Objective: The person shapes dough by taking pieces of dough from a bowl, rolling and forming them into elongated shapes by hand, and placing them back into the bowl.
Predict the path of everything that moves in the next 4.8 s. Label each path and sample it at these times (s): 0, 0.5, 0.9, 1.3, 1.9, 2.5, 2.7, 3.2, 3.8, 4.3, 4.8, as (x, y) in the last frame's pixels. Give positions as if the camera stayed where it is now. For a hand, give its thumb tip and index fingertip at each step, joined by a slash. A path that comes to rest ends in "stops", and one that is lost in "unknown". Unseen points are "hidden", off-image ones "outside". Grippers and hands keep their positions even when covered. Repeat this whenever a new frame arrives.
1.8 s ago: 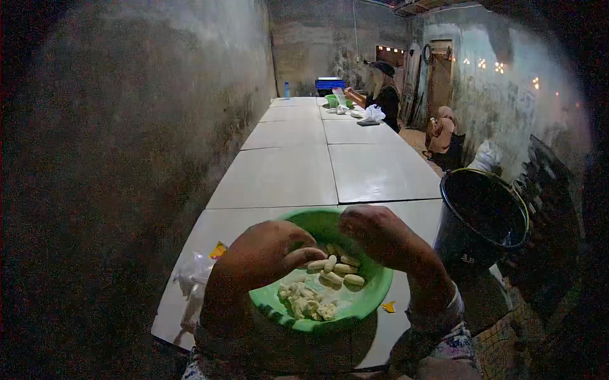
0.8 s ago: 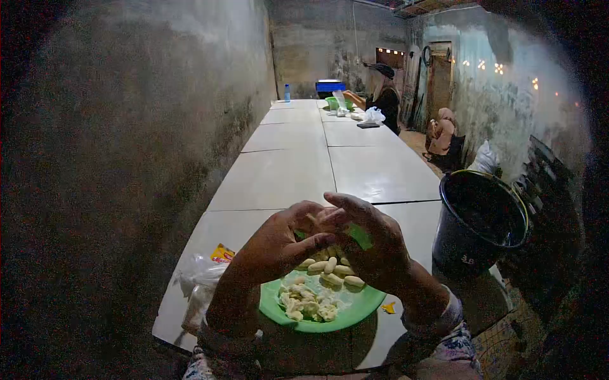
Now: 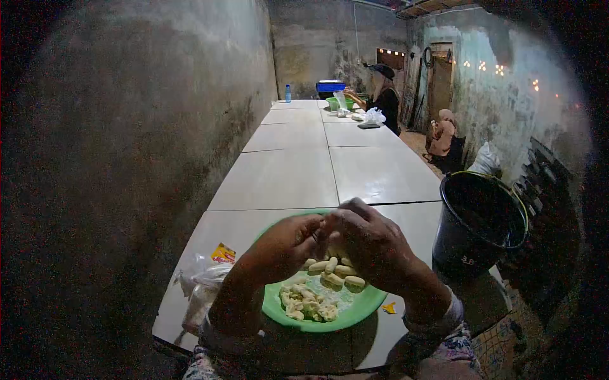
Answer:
pale dough piece: hidden hidden hidden (329, 228) (308, 249) (287, 234) (296, 231) (318, 224) (342, 217) (319, 219) hidden
left hand: (326, 233)/(331, 235) (332, 229)/(342, 231) (325, 238)/(342, 228) (322, 227)/(324, 223) (306, 255)/(306, 248) (271, 207)/(320, 179) (267, 178)/(278, 161) (248, 239)/(291, 174) (335, 208)/(360, 183) (288, 191)/(321, 202) (307, 208)/(322, 167)
right hand: (337, 243)/(333, 220) (346, 250)/(334, 214) (348, 251)/(334, 216) (353, 248)/(351, 224) (352, 245)/(355, 236) (284, 255)/(279, 214) (290, 293)/(280, 229) (297, 257)/(281, 177) (325, 181)/(342, 135) (343, 177)/(354, 147) (309, 204)/(325, 143)

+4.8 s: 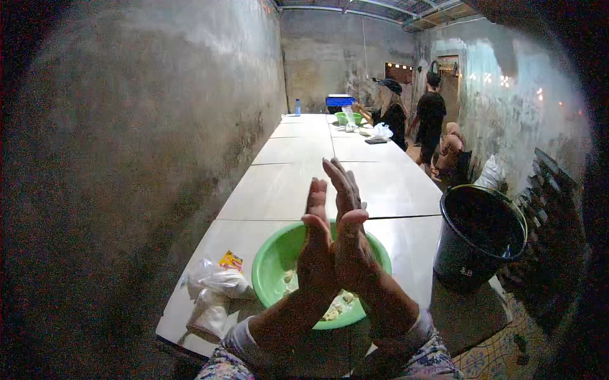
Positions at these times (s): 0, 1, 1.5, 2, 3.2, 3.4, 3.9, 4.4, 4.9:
left hand: (309, 216)/(325, 181) (267, 228)/(328, 187) (262, 213)/(324, 182) (251, 220)/(320, 179) (316, 209)/(332, 189) (325, 217)/(339, 194) (330, 204)/(352, 193) (265, 212)/(301, 178) (238, 224)/(283, 177)
right hand: (311, 212)/(327, 160) (363, 201)/(335, 157) (357, 184)/(334, 161) (342, 210)/(324, 163) (378, 185)/(358, 151) (353, 191)/(340, 159) (346, 210)/(310, 171) (259, 289)/(256, 219) (298, 254)/(292, 192)

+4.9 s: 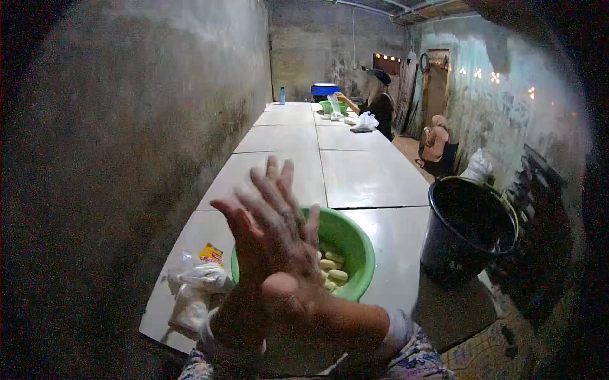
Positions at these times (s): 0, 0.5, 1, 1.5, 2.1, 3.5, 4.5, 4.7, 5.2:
pale dough piece: hidden (307, 225) (326, 223) (322, 226) (321, 229) hidden (321, 230) (319, 232) (317, 233)
left hand: (212, 216)/(258, 164) (252, 193)/(315, 172) (274, 197)/(335, 177) (277, 188)/(333, 194) (277, 187)/(336, 192) (244, 202)/(292, 167) (279, 199)/(332, 198) (270, 199)/(336, 198) (271, 191)/(339, 192)
right hand: (272, 253)/(268, 181) (321, 198)/(315, 150) (331, 183)/(345, 138) (331, 252)/(310, 196) (325, 249)/(307, 212) (280, 208)/(274, 166) (332, 261)/(307, 197) (327, 250)/(303, 191) (322, 253)/(301, 193)

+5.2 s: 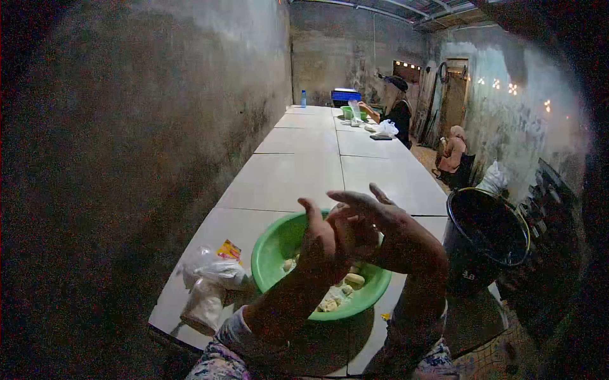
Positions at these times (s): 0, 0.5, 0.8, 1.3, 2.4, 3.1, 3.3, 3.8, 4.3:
pale dough piece: (344, 235) (354, 193) (344, 197) (344, 193) (362, 192) (357, 194) (350, 195) (353, 196) (357, 195)
left hand: (302, 191)/(366, 197) (345, 201)/(345, 183) (342, 204)/(344, 183) (350, 200)/(344, 179) (346, 202)/(347, 183) (353, 202)/(352, 185) (356, 198)/(350, 181) (348, 203)/(346, 189) (347, 204)/(342, 183)
right hand: (348, 254)/(334, 195) (354, 210)/(352, 176) (358, 198)/(355, 187) (359, 196)/(359, 184) (363, 198)/(361, 178) (367, 198)/(364, 187) stops

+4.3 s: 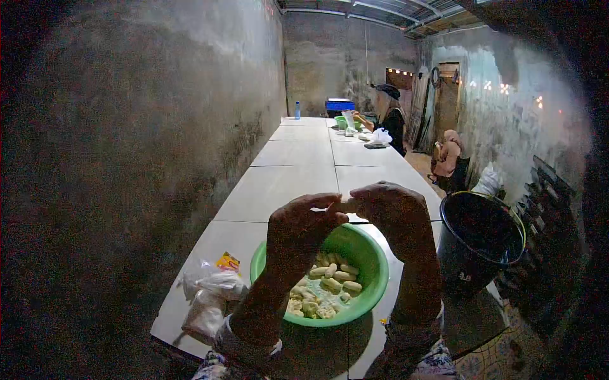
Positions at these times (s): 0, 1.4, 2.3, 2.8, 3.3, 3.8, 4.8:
pale dough piece: (347, 205) (342, 206) (325, 236) (350, 227) (340, 230) (332, 236) (353, 241)
left hand: (338, 214)/(333, 194) (332, 204)/(342, 197) (268, 209)/(334, 183) (298, 206)/(348, 204) (295, 197)/(355, 208) (290, 202)/(353, 201) (300, 215)/(352, 201)
right hand: (356, 207)/(354, 196) (337, 226)/(346, 157) (338, 193)/(309, 178) (386, 184)/(364, 169) (350, 246)/(337, 187) (338, 256)/(327, 192) (402, 174)/(392, 155)

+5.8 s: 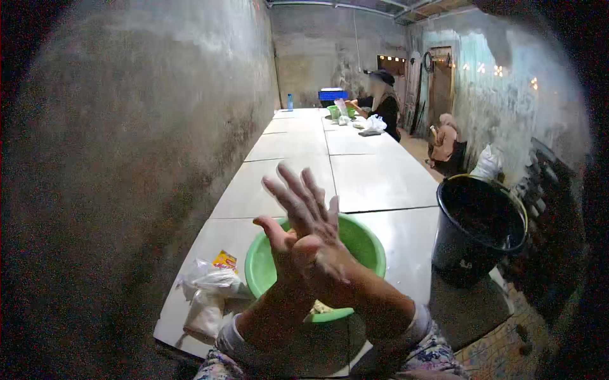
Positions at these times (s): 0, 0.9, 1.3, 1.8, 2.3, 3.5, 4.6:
pale dough piece: (326, 229) (332, 238) (326, 244) (329, 246) (329, 242) (341, 197) (324, 209)
left hand: (258, 216)/(294, 178) (282, 208)/(335, 197) (283, 207)/(342, 194) (289, 204)/(350, 199) (266, 184)/(334, 179) (341, 210)/(333, 192) (294, 203)/(265, 150)
right hand: (267, 225)/(277, 178) (356, 253)/(336, 191) (336, 261)/(312, 205) (341, 257)/(315, 195) (340, 252)/(324, 233) (348, 203)/(346, 182) (331, 205)/(329, 199)

